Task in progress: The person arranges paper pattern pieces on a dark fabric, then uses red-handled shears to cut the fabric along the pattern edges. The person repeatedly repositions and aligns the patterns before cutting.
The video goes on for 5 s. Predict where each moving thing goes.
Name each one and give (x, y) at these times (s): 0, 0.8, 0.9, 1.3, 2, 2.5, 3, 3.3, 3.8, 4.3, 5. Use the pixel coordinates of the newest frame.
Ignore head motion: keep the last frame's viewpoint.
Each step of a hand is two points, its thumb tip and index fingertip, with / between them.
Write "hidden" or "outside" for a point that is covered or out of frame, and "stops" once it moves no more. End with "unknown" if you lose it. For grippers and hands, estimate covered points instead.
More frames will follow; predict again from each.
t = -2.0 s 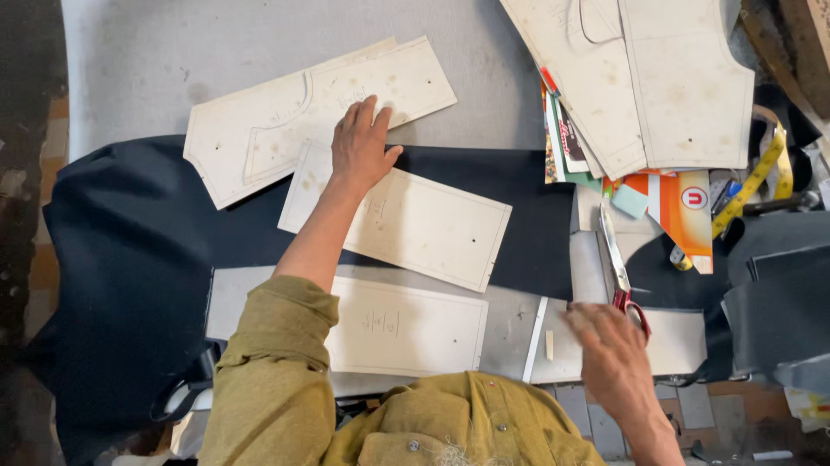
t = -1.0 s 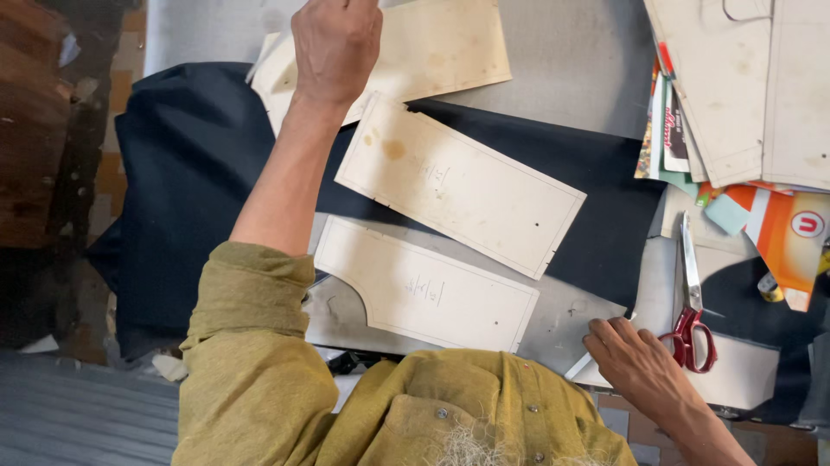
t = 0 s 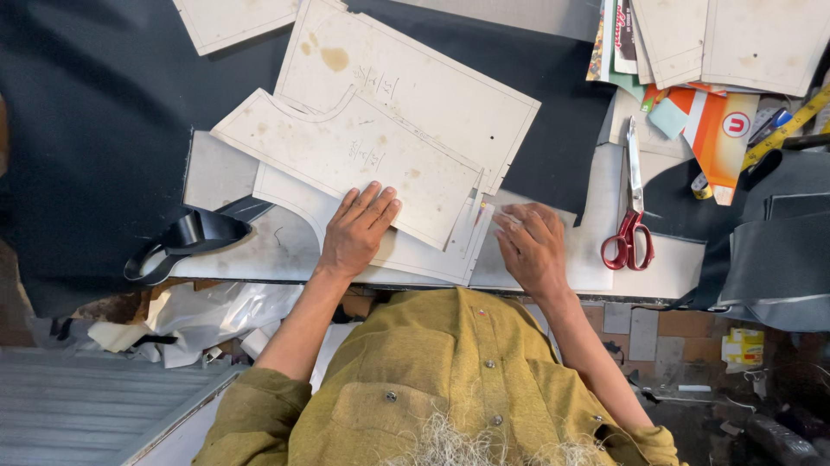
paper pattern piece with curved armhole: (357, 158) (357, 167) (356, 167) (359, 167) (347, 165) (410, 185) (346, 161) (345, 160) (345, 158) (342, 157) (354, 152)
red-handled shears: (633, 207) (633, 207) (633, 207) (633, 207) (642, 208) (568, 321) (496, 282) (493, 280) (495, 278) (495, 277) (515, 277)
white marking pen: (477, 230) (473, 218) (472, 218) (473, 221) (495, 205) stops
left hand: (382, 216)/(396, 203) (388, 224)/(402, 204) (389, 224)/(403, 204) (387, 225)/(402, 204) (388, 248)/(406, 209) (446, 275)/(462, 229) (400, 253)/(414, 205) (399, 251)/(412, 204) (399, 251)/(412, 203) (399, 252)/(411, 202) (373, 248)/(405, 217)
right hand: (499, 232)/(497, 216) (465, 229)/(476, 200) (467, 230)/(475, 204) (468, 229)/(475, 212) (632, 245)/(653, 249) (574, 347)/(584, 378) (498, 309)/(520, 328) (491, 306)/(514, 325) (491, 306)/(513, 324) (489, 310)/(515, 325) (533, 309)/(549, 312)

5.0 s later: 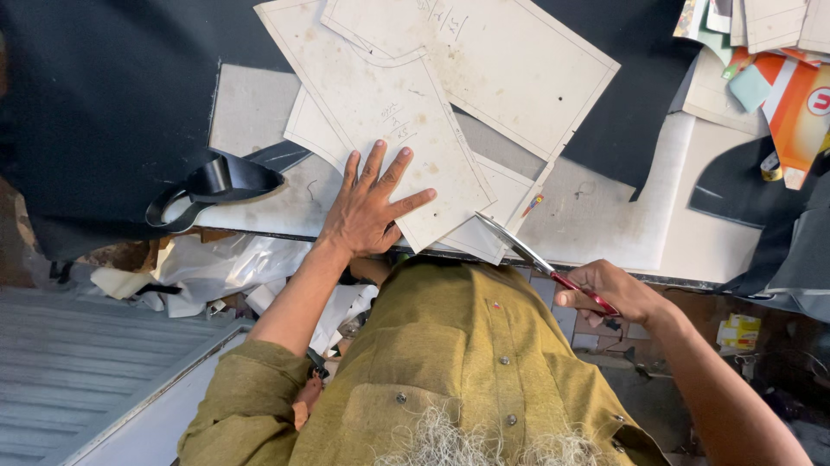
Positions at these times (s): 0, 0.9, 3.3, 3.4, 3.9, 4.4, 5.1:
paper pattern piece with curved armhole: (386, 116) (384, 120) (711, 160) (754, 164) (705, 35) outside outside
long paper pattern piece with angled end: hidden hidden outside outside (231, 10) (298, 93) (281, 84)
red-handled shears: (545, 268) (582, 272) hidden (686, 226) stops
left hand: (396, 223)/(436, 193) (391, 223)/(431, 193) outside outside (183, 95)/(209, 48) (275, 148)/(300, 111) (293, 168)/(292, 118)
right hand: (559, 302)/(573, 305) (591, 309)/(609, 306) (701, 311)/(725, 301) (715, 289)/(739, 287) (679, 167)/(707, 151) (592, 161)/(605, 143) (552, 187)/(582, 150)

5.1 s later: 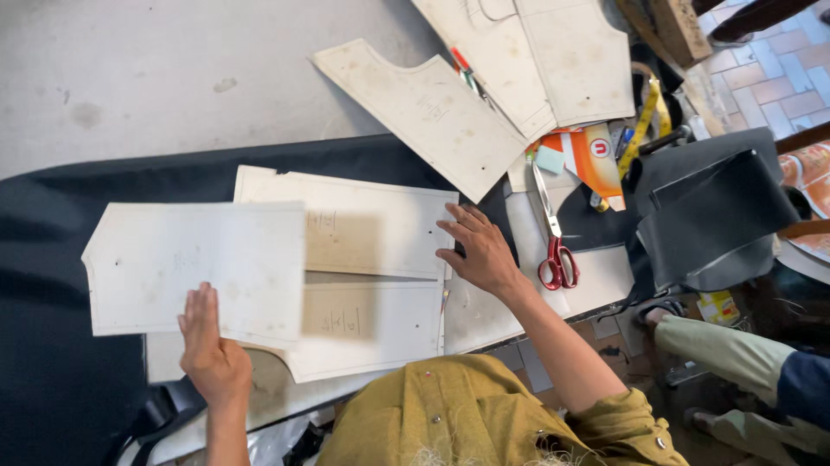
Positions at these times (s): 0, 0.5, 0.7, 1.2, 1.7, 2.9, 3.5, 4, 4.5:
paper pattern piece with curved armhole: (425, 116) (410, 101) (395, 103) (402, 111) (395, 101) stops
long paper pattern piece with angled end: (197, 269) (240, 275) (241, 275) (235, 274) (243, 261) (234, 269) (237, 273) (240, 265) (242, 263)
red-handled shears: (554, 233) (554, 233) (554, 233) (554, 233) (554, 233) (533, 229) (547, 234) (534, 239) (534, 239)
left hand: (224, 329)/(210, 289) (281, 324)/(285, 290) (274, 329)/(278, 294) (256, 335)/(255, 292) (266, 320)/(274, 283) (266, 325)/(270, 290) (275, 327)/(271, 295) (281, 321)/(276, 288) (282, 321)/(278, 287)
right hand: (442, 253)/(447, 218) (468, 167)/(479, 160) (454, 166)/(461, 163) (459, 171)/(457, 168) (464, 217)/(463, 213) (531, 265)/(539, 253) (540, 266)/(566, 282) (522, 270)/(547, 273) (524, 269)/(544, 271)

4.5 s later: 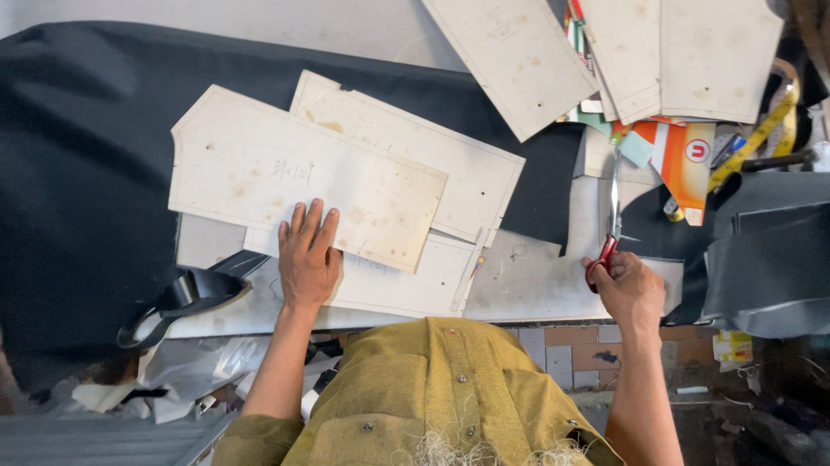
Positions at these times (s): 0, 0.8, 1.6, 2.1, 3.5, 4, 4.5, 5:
paper pattern piece with curved armhole: (516, 54) (516, 54) (516, 54) (516, 54) (369, 108) (363, 110) (369, 109) (361, 108)
long paper pattern piece with angled end: (305, 179) (309, 175) (312, 172) (310, 172) (312, 201) (312, 204) (313, 200) (309, 194)
left hand: (330, 247)/(335, 213) (334, 243)/(341, 208) (336, 241)/(343, 205) (336, 239)/(340, 202) (291, 142)/(250, 108) (284, 139)/(240, 108) (275, 135)/(237, 106) (280, 131)/(242, 103)
right hand: (586, 263)/(606, 270) (594, 257)/(615, 265) (599, 258)/(617, 265) (576, 158)/(569, 156) (451, 164)/(459, 180) (439, 167)/(458, 169) stops

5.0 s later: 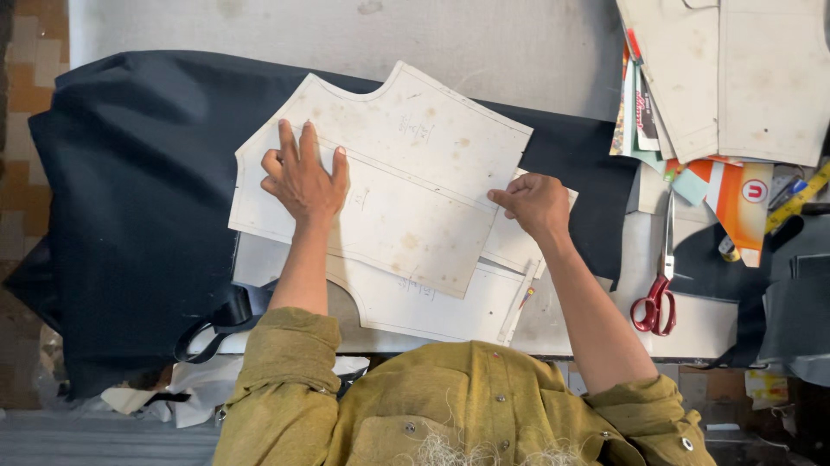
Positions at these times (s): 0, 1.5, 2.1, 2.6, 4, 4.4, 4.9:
paper pattern piece with curved armhole: (421, 136) (425, 131) (432, 122) stops
long paper pattern piece with angled end: (363, 214) (364, 204) (362, 201) (372, 197) stops
rectangular paper pattern piece with hem line: (677, 80) (677, 80) (677, 80) (677, 80) (590, 118) (594, 111) (588, 84)
wide paper bodice pattern with armhole: (772, 84) (772, 84) (772, 84) (772, 84) outside outside (759, 32)
left hand: (342, 154)/(310, 127) (345, 149)/(315, 121) (342, 144)/(313, 115) (417, 274)/(411, 254) (557, 185)/(539, 150) (568, 181)/(550, 144) (587, 146)/(565, 116)
right hand: (490, 197)/(510, 198) (672, 326)/(680, 327) (659, 213)/(670, 203) (656, 146)/(701, 115) (716, 145)/(785, 96) (731, 171)/(746, 118) (655, 209)/(644, 175)

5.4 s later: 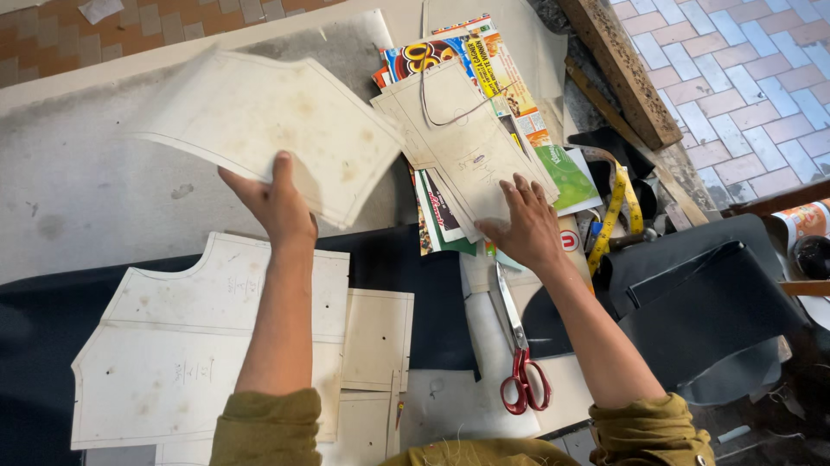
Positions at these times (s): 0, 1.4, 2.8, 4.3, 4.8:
rectangular paper pattern piece with hem line: (318, 188) (199, 178) stops
wide paper bodice pattern with armhole: (266, 123) (124, 103) stops
small paper pattern piece with oval mark: (469, 145) (210, 125) stops
long paper pattern piece with ruled borders: hidden hidden (426, 125) (322, 183) (351, 195)
narrow rectangular paper pattern piece: hidden (458, 151) hidden (436, 154) (467, 123)
left hand: (289, 157)/(234, 138) (410, 200)/(395, 197) (414, 184)/(379, 165) (338, 208)/(324, 204) (347, 221)/(319, 205)
right hand: (477, 226)/(505, 178) (472, 232)/(518, 182) (556, 190)/(542, 171) (470, 217)/(480, 191) (465, 224)/(507, 166)

